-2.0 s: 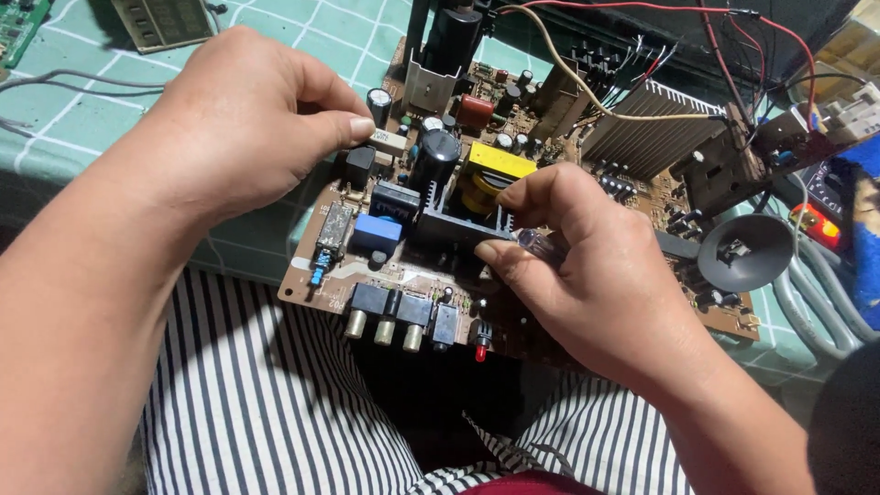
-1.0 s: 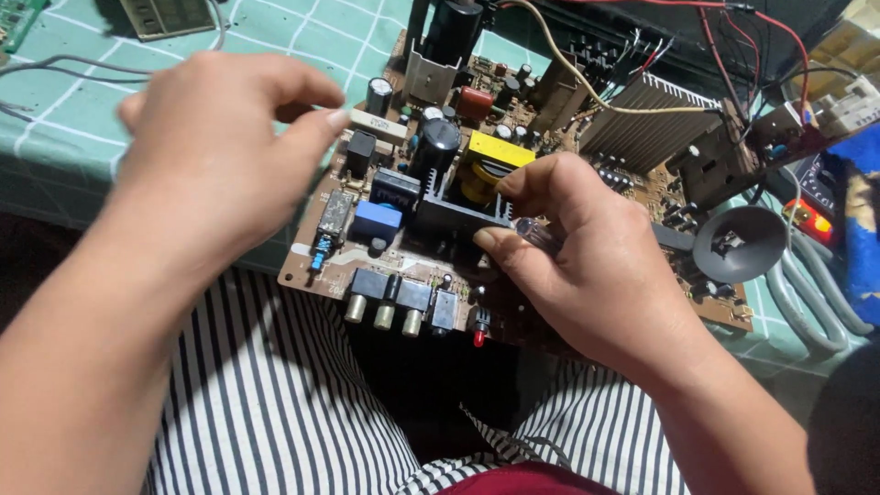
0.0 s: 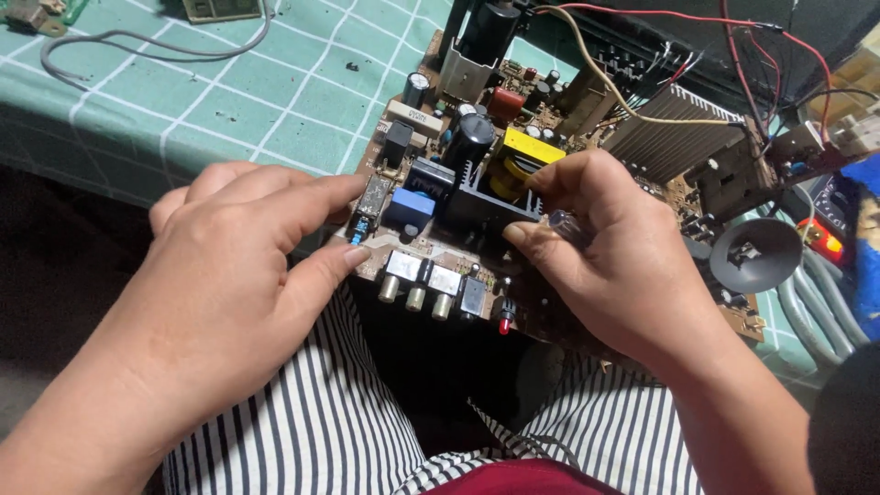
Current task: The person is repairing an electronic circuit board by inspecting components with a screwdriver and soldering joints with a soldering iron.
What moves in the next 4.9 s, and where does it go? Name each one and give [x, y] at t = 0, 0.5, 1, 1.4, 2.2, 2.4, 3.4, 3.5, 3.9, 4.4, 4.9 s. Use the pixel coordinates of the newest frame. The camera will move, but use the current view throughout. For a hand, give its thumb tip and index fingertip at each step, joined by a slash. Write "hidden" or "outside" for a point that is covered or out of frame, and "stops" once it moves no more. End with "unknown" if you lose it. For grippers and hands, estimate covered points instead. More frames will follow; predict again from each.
brown circuit board: [583, 199] [592, 214] [628, 224] [636, 223] [643, 224] [649, 224] [636, 220] stops
screwdriver with clear and red handle: [564, 224] [784, 266] [845, 321] [814, 335] [694, 341] [693, 339] [650, 334] [647, 332] [638, 346] [624, 371] [640, 358]
left hand: [354, 253]/[364, 182] [355, 289]/[343, 303] [467, 312]/[488, 342] [472, 311]/[490, 337] [462, 294]/[466, 335] [468, 294]/[460, 344] [500, 326]/[499, 282] [500, 325]/[498, 284] [497, 322]/[498, 281] stops
right hand: [519, 232]/[540, 191] [879, 161]/[741, 165] outside/[837, 264] outside/[806, 292] [823, 330]/[713, 316] [812, 330]/[705, 315] [711, 341]/[636, 328] [699, 340]/[629, 330] [674, 355]/[617, 354] [644, 378]/[611, 389] [668, 367]/[621, 370]

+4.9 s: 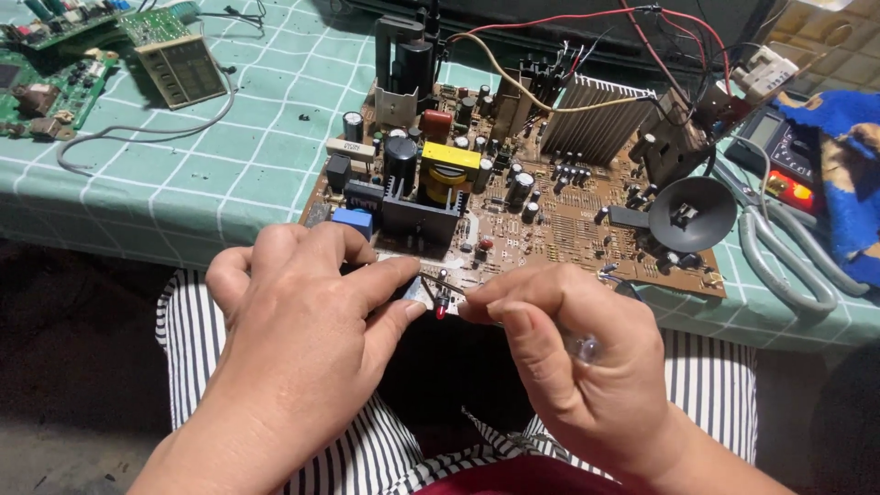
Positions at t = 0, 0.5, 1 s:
screwdriver with clear and red handle: [500, 311] [496, 298] [499, 289]
right hand: [513, 312]/[495, 325] [501, 285]/[482, 305] [507, 267]/[477, 292]

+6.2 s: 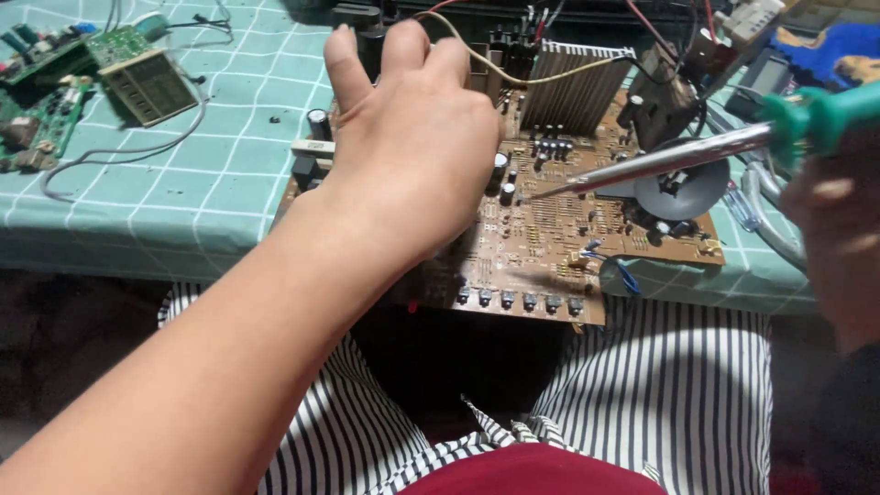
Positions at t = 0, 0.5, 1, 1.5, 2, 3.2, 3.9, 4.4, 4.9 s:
green-handled soldering iron: [777, 133] [765, 162] [756, 154] [751, 155] [746, 128] [759, 99] [750, 52] [709, 71] [679, 85]
left hand: [446, 176]/[479, 173] [432, 186]/[458, 194] [437, 187]/[457, 194] [494, 166]/[517, 172] [480, 172]/[506, 187] [508, 169]/[501, 165] [503, 171]/[499, 161] [500, 169]/[500, 163] [495, 165]/[497, 166]
right hand: outside/[838, 139] outside/[844, 127] outside/[839, 137] [879, 134]/[832, 134] [866, 102]/[799, 114] outside/[823, 90] outside/[798, 28] [789, 15]/[768, 49] [742, 33]/[739, 49]

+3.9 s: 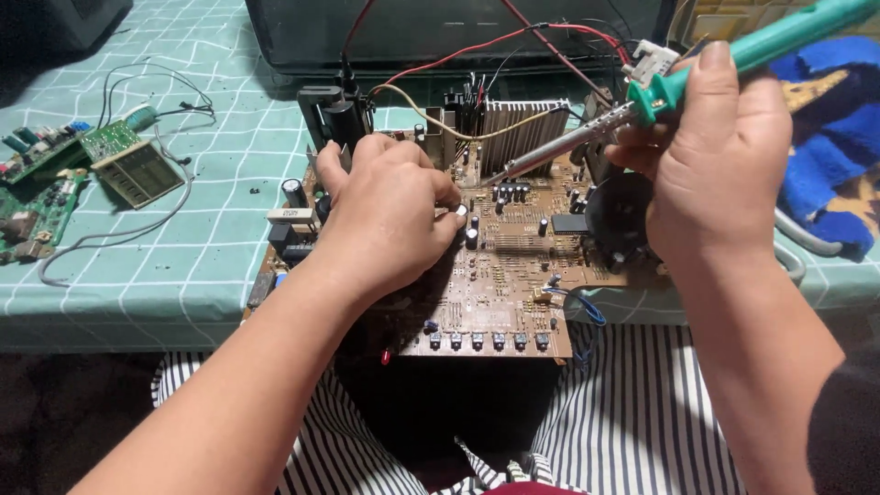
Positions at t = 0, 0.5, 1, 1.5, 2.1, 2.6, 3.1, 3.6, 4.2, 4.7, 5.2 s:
green-handled soldering iron: [653, 103] [621, 123] [596, 137] [589, 142] [585, 156] [585, 162] [583, 162] [579, 158] [695, 156] [640, 85] [588, 65]
right hand: [717, 49]/[690, 80] [673, 75]/[667, 100] [636, 93]/[642, 103] [627, 102]/[634, 120] [625, 124]/[628, 125] [621, 134]/[635, 127] [613, 130]/[630, 125] [605, 128]/[626, 121] [749, 109]/[719, 135] [674, 42]/[638, 76] outside/[602, 29]

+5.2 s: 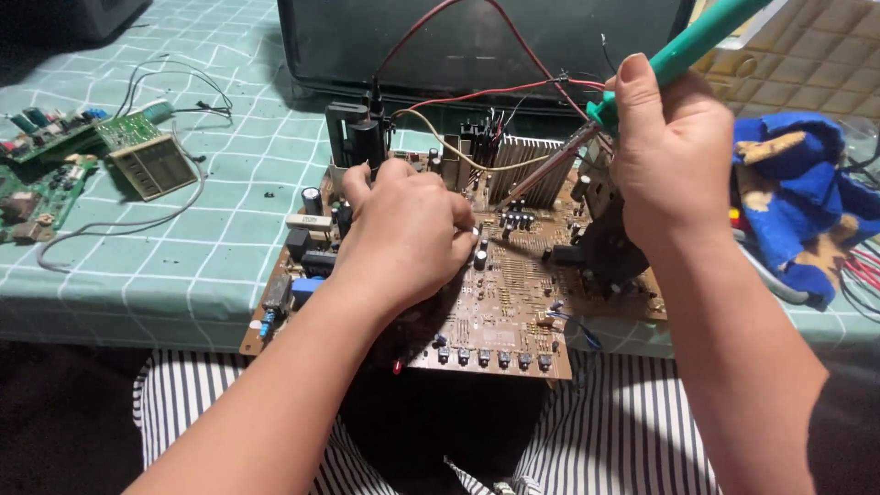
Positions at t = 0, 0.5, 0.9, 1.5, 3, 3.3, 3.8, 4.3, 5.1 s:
green-handled soldering iron: [608, 114] [598, 150] [594, 155] [589, 161] [574, 152] [570, 150] [570, 150] [569, 150] [622, 286]
left hand: [473, 234]/[470, 238] [470, 235]/[470, 243] [468, 236]/[471, 246] [468, 238]/[471, 249] [469, 243]/[469, 252] [468, 243]/[468, 253] [469, 243]/[466, 253] [468, 242]/[466, 252] [463, 283]/[459, 265]
right hand: [631, 61]/[622, 85] [625, 84]/[617, 134] [616, 91]/[605, 148] [609, 98]/[612, 140] [582, 99]/[594, 116] [579, 98]/[592, 114] [579, 99]/[592, 113] [578, 98]/[596, 110] [662, 279]/[682, 275]

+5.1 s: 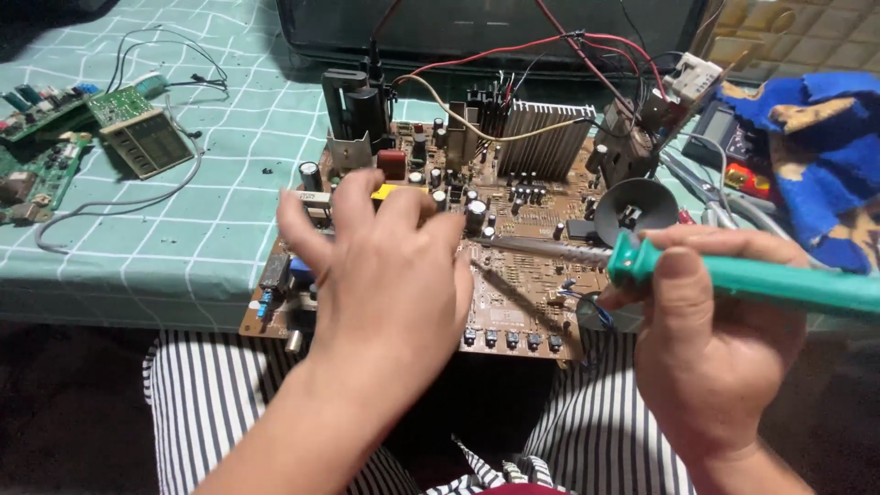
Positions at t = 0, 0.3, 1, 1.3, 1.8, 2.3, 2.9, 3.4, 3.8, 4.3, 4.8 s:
green-handled soldering iron: [630, 261] [598, 275] [560, 242] [554, 237] [554, 227] [566, 217] [666, 246] [667, 244] [664, 237] stops
left hand: [459, 261]/[455, 242] [489, 326]/[447, 263] [500, 362]/[443, 277] [501, 363]/[441, 279] [497, 361]/[438, 284] [496, 356]/[444, 289] [435, 292]/[447, 273] [485, 207]/[486, 189] [389, 28]/[409, 32] outside/[359, 9] [375, 17]/[373, 44]
right hand: [674, 253]/[697, 248] [633, 285]/[661, 266] [587, 238]/[612, 228] [581, 216]/[598, 225] [578, 197]/[606, 203] [600, 191]/[623, 189] [717, 221]/[728, 226] [716, 229]/[727, 233] [725, 219]/[732, 227] stops

